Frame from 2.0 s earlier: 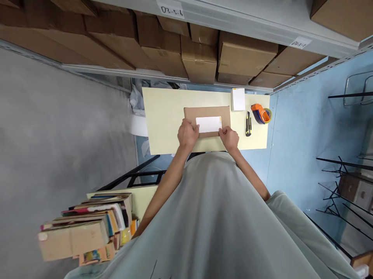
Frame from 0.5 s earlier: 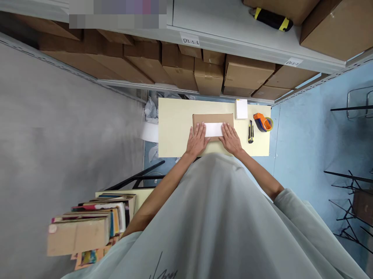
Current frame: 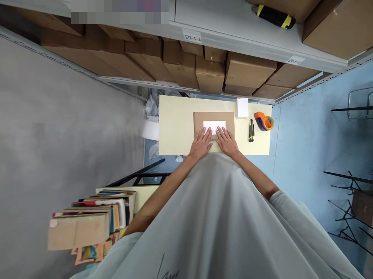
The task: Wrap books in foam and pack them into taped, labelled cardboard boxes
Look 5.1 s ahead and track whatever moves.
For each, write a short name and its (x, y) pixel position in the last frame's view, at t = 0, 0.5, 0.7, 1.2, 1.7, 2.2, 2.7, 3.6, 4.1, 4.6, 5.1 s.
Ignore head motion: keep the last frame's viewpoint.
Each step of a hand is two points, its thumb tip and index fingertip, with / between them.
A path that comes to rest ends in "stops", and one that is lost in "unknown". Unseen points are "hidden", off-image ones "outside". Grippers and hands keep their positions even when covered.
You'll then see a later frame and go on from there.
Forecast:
orange and blue tape dispenser: (263, 121) (263, 121) (263, 121) (263, 121) (263, 121) (263, 121) (263, 121) (260, 121) (231, 137) (223, 142) (222, 154)
left hand: (210, 142)/(211, 130) (209, 132)/(205, 121) (209, 139)/(204, 127) (204, 139)/(197, 128) (199, 125)/(196, 128) (203, 140)/(195, 127) (194, 124)/(192, 128) (203, 134)/(190, 126) (218, 139)/(221, 127) (208, 138)/(209, 139) (203, 148)/(203, 152)
right hand: (218, 140)/(217, 130) (216, 132)/(218, 121) (219, 137)/(221, 126) (227, 137)/(232, 127) (226, 124)/(229, 130) (224, 140)/(229, 129) (225, 122)/(225, 128) (257, 128)/(257, 127) (232, 149)/(232, 144) (229, 156)/(228, 150) (228, 165)/(231, 164)

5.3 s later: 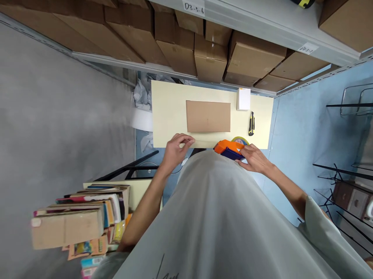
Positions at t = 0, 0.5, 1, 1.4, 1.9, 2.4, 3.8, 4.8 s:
orange and blue tape dispenser: (231, 148) (229, 149) (243, 140) (238, 140) (237, 138) (237, 139) (242, 126) (245, 130)
left hand: (195, 140)/(194, 143) (185, 143)/(183, 144) (185, 138)/(186, 139) (185, 135)/(186, 135) (186, 129)/(188, 127) (180, 121)/(174, 115) (219, 121)/(214, 104) (223, 119)/(218, 110)
right hand: (234, 160)/(238, 158) (228, 158)/(233, 151) (239, 146)/(244, 143) (234, 145)/(239, 143) (232, 143)/(237, 141) (231, 144)/(235, 144) (245, 128)/(240, 129) (247, 135)/(244, 132)

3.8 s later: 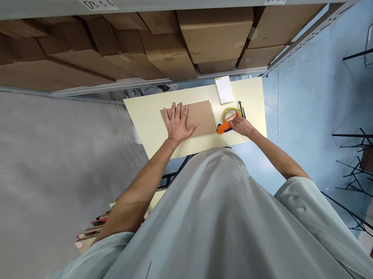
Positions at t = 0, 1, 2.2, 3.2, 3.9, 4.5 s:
small cardboard box with white label: (189, 121) (185, 124) (185, 127) (184, 121) (187, 131) (176, 131)
orange and blue tape dispenser: (228, 122) (233, 126) hidden (215, 130) (230, 116) (220, 130)
left hand: (200, 124)/(189, 106) (204, 120)/(197, 111) (191, 117)/(169, 113) (202, 116)/(180, 99) (206, 137)/(202, 116) (200, 119)/(186, 109)
right hand: (234, 123)/(230, 124) (239, 129)/(235, 125) unknown

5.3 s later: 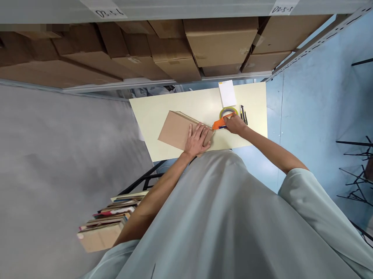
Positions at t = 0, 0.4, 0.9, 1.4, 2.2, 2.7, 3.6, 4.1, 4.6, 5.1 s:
small cardboard box with white label: (185, 132) (183, 133) (185, 134) (187, 135) (183, 131) (187, 134) (187, 133) (194, 125) (198, 138) (188, 127)
orange and blue tape dispenser: (224, 119) (223, 124) (218, 141) (220, 134) (220, 134) (233, 111) (257, 104) stops
left hand: (209, 141)/(209, 128) (184, 122)/(171, 113) (200, 121)/(193, 112) (200, 119)/(192, 108) (203, 149)/(198, 133) (205, 153)/(200, 138) (184, 139)/(176, 134) (190, 137)/(185, 128) (192, 145)/(193, 131) (171, 131)/(160, 121)
right hand: (226, 126)/(227, 118) (223, 132)/(225, 124) (219, 148)/(219, 141) (221, 141)/(223, 134) (217, 141)/(221, 135) (227, 115)/(239, 110) (200, 145)/(210, 148) unknown

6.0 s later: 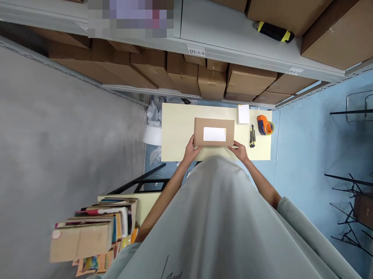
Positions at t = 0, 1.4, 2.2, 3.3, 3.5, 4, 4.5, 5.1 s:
small cardboard box with white label: (214, 132) (215, 128) (214, 133) (212, 130) (213, 131) (228, 139) (293, 162) (297, 145)
left hand: (202, 145)/(196, 133) (199, 125)/(198, 123) (198, 139)/(194, 131) (195, 143)/(192, 132) (192, 140)/(192, 134) (202, 139)/(206, 132) (284, 156)/(287, 148) (289, 137)/(293, 131)
right hand: (228, 146)/(229, 140) (231, 125)/(231, 129) (228, 139)/(231, 133) (228, 141)/(230, 131) (232, 137)/(231, 136) (249, 153)/(245, 147) (305, 178)/(297, 173) (304, 157)/(298, 154)

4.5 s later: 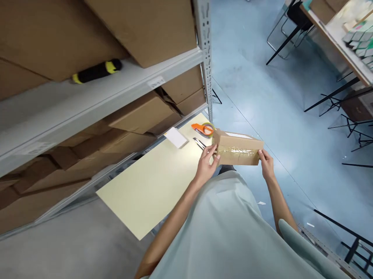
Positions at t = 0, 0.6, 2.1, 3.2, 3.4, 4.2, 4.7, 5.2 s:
small cardboard box with white label: (238, 148) (245, 118) hidden hidden hidden hidden hidden hidden
thin tan paper-covered book: outside outside outside outside outside outside (144, 229) (157, 197)
left hand: (218, 155)/(218, 143) (233, 118)/(234, 110) outside unknown
right hand: (260, 151)/(256, 148) (257, 125)/(254, 125) (157, 256)/(163, 236) outside unknown

